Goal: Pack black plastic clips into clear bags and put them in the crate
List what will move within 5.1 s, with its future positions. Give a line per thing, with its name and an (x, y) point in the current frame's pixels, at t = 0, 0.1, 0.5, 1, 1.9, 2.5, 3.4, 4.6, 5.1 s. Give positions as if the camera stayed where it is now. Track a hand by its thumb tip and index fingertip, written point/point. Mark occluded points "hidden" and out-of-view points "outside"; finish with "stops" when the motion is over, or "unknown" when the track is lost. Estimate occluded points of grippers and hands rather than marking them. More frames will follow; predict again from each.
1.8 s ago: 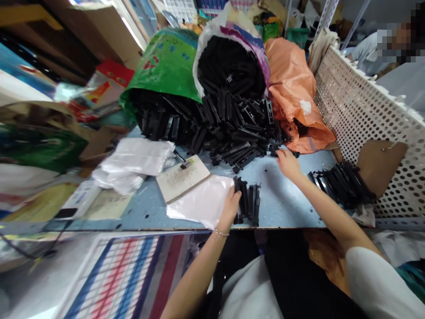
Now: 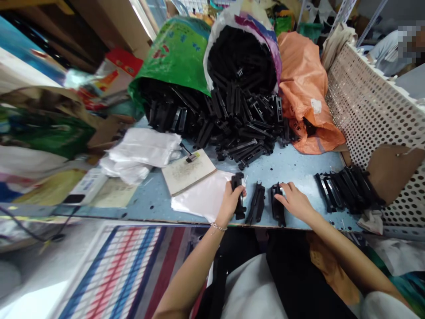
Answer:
black plastic clip bundle: hidden hidden hidden (248, 186) (251, 207) (251, 214) (251, 199) (259, 194) (248, 194)
black plastic clip bundle: (278, 204) (278, 203) (296, 209) stops
right hand: (276, 195)/(278, 187) (278, 196)/(281, 186) (263, 164)/(258, 159) (253, 177)/(253, 183) (263, 191)/(271, 190) (261, 190)/(266, 196) (256, 186)/(257, 187) (264, 184)/(270, 183) (268, 211)/(272, 207)

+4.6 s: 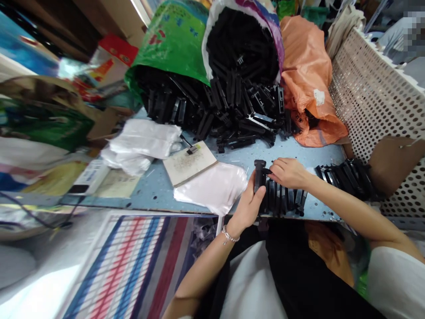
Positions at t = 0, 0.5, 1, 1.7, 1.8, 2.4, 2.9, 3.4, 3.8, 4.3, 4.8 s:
black plastic clip bundle: (260, 184) (249, 185) (248, 183) (247, 180) (245, 179) (234, 171) (224, 167) (222, 168) (219, 197) (191, 227) hidden
black plastic clip bundle: (299, 200) (299, 200) (297, 185) (301, 187) stops
clear plastic bag: hidden hidden hidden (221, 187) (219, 188) (214, 190) (213, 190) (212, 193) (211, 194) (192, 221) hidden
left hand: (262, 185)/(256, 169) (249, 182)/(247, 173) unknown
right hand: (265, 175)/(271, 175) (268, 202)/(273, 198) (294, 190)/(295, 178) (255, 195)/(253, 193) (252, 194)/(249, 194) (241, 180)/(235, 184) (234, 177)/(229, 179) (230, 179)/(226, 179) (231, 199)/(220, 211) (231, 229)/(228, 209) (260, 211)/(258, 193)

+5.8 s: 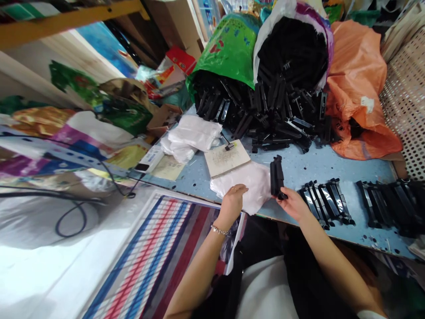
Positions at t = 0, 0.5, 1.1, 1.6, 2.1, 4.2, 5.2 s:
black plastic clip bundle: (277, 177) (265, 207) (269, 196) (233, 249) hidden hidden hidden
black plastic clip bundle: (312, 203) (312, 203) (312, 203) (312, 199) (291, 198) hidden hidden
black plastic clip bundle: (327, 202) (327, 202) (327, 202) (327, 202) (327, 202) (312, 200) (285, 186)
clear plastic bag: (248, 187) (253, 193) (267, 191) (228, 244) hidden hidden hidden
left hand: (239, 194)/(249, 192) (248, 197)/(254, 185) (257, 215)/(268, 205) (230, 248)/(237, 236) unknown
right hand: (279, 189)/(279, 189) (276, 211)/(263, 217) (276, 204)/(270, 209) (298, 210)/(299, 199) (296, 203)/(290, 207) (316, 212)/(323, 202) (290, 193)/(285, 194)

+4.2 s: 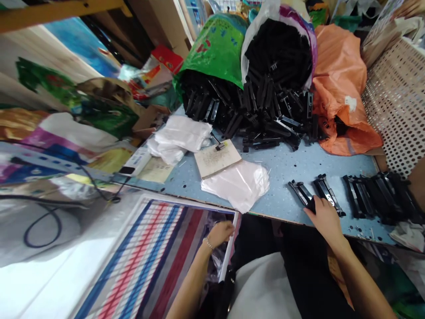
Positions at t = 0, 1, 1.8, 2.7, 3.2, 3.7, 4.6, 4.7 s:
black plastic clip bundle: (302, 196) (274, 182) (283, 195) hidden hidden hidden hidden hidden
black plastic clip bundle: (329, 194) (329, 194) (329, 194) (313, 187) (312, 190) (262, 176) (253, 172) (253, 172)
clear plastic bag: (239, 184) (240, 184) (278, 189) hidden hidden hidden hidden hidden
right hand: (306, 207)/(313, 197) (280, 189)/(276, 191) (285, 210)/(277, 202) (320, 201)/(302, 195) (315, 199)/(320, 193) (268, 183)/(259, 182) (256, 178)/(249, 178) (256, 178)/(249, 178)

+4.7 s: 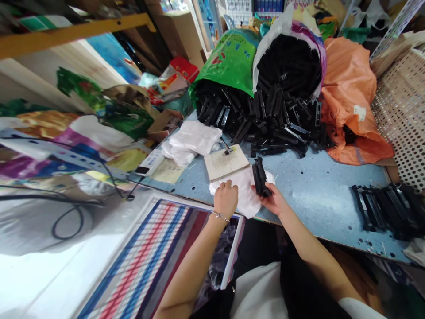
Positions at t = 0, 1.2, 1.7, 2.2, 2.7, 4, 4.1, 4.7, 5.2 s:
black plastic clip bundle: (260, 177) (230, 226) hidden hidden hidden hidden hidden hidden hidden
black plastic clip bundle: hidden hidden (272, 150) (296, 193) (301, 212) (326, 209) stops
black plastic clip bundle: hidden hidden hidden hidden hidden (300, 144) (292, 166) (302, 178) (300, 207)
clear plastic bag: (243, 191) (231, 222) hidden hidden hidden hidden hidden hidden hidden
left hand: (232, 190)/(235, 191) (230, 246)/(240, 238) unknown
right hand: (263, 184)/(256, 183) (262, 242)/(251, 221) (277, 156)/(277, 147) (296, 196)/(289, 197) (309, 200)/(311, 197) (300, 158)/(299, 155) (298, 175)/(295, 176) (300, 197)/(301, 199) (303, 151)/(305, 151)

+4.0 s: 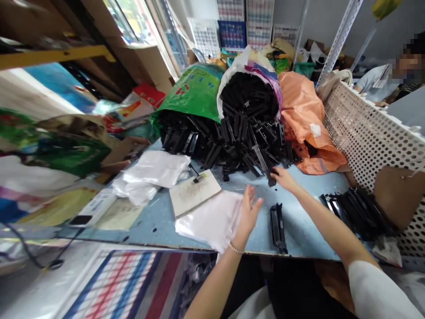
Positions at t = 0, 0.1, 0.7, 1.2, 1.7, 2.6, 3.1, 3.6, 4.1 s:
black plastic clip bundle: (264, 166) (257, 190) (259, 208) (274, 230) (280, 233) stops
black plastic clip bundle: hidden hidden hidden (269, 166) (269, 204) (256, 222) (270, 232) stops
black plastic clip bundle: hidden hidden hidden (255, 170) (255, 170) (255, 170) (255, 186) (258, 223) (256, 227)
right hand: (271, 176)/(270, 173) (268, 195)/(267, 196) (268, 222)/(272, 222) (273, 168)/(276, 167) (282, 212)/(283, 216) (260, 192)/(261, 194) (260, 182)/(252, 194) (278, 217)/(273, 207) (267, 224)/(272, 222)

